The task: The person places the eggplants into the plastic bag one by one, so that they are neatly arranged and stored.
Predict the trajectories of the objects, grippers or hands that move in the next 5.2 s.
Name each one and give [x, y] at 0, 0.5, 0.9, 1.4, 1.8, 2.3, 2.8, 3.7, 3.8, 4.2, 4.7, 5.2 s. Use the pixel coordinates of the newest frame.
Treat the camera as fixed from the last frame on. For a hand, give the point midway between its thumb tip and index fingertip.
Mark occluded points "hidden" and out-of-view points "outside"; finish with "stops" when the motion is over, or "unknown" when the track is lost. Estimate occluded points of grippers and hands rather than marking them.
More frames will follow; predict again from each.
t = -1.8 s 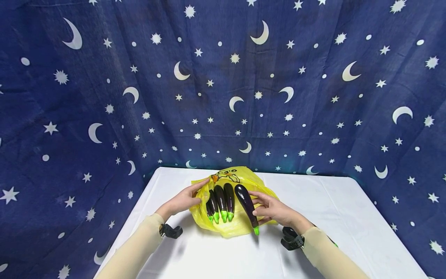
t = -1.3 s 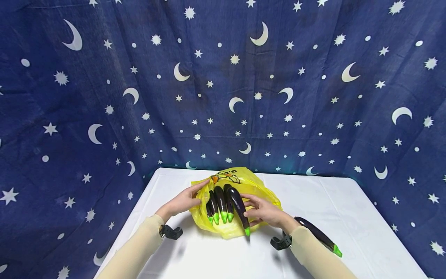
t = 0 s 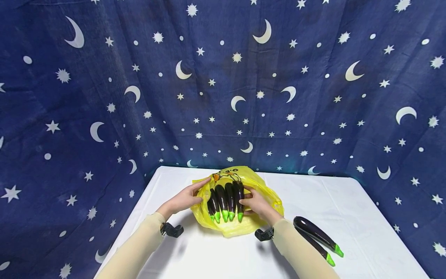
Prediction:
right hand: [242, 195] [244, 193] [243, 194] [243, 194] [244, 194] [245, 195] [245, 195] [252, 200] [254, 201] [263, 200] [277, 199] [293, 205]

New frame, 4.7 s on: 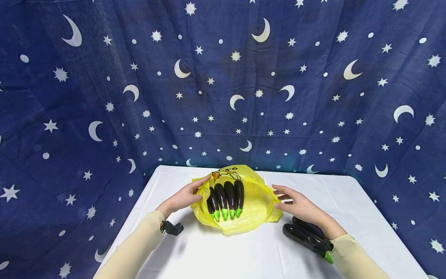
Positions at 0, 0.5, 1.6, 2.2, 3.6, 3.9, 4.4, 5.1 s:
right hand: [275, 197] [291, 203] [311, 225] [316, 230] [319, 232] stops

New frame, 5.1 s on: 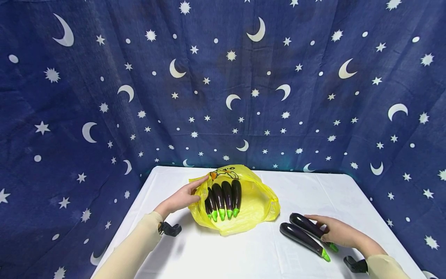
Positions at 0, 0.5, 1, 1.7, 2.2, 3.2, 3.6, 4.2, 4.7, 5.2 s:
purple eggplant with green stem: [312, 230] [312, 226] [311, 218] [303, 207] [296, 200] [286, 196] [278, 198] [268, 202] [262, 205] [254, 205]
right hand: [316, 230] [316, 225] [315, 218] [307, 208] [303, 200] [292, 198] [283, 199] [274, 202] [268, 204] [259, 205]

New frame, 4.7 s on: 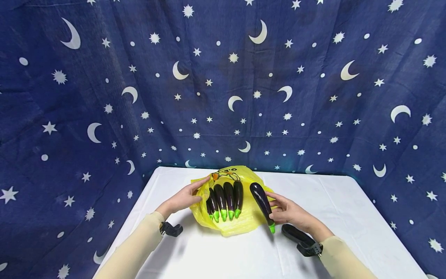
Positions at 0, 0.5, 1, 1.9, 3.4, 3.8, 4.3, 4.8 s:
purple eggplant with green stem: [263, 205] [256, 206] [246, 204] [246, 200] stops
right hand: [269, 205] [261, 206] [250, 206] [248, 197] [251, 195] [252, 197] [252, 200] [252, 201]

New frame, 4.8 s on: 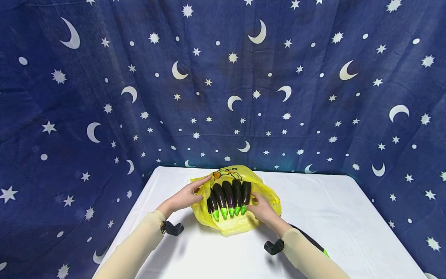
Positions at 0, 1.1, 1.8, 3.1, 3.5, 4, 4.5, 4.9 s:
right hand: [251, 201] [257, 200] [271, 202] [287, 224] [292, 231] [299, 237] [304, 240] [305, 241]

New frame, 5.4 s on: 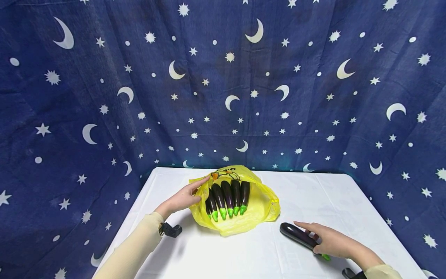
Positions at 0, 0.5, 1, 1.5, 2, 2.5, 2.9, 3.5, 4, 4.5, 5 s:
purple eggplant with green stem: [304, 239] [304, 239] [304, 239] [304, 239] [303, 236] [304, 224] [301, 217] [289, 209] [281, 207] [274, 206] [264, 207]
right hand: [306, 241] [307, 240] [307, 240] [308, 240] [307, 236] [309, 225] [304, 218] [294, 209] [286, 207] [279, 206] [269, 207]

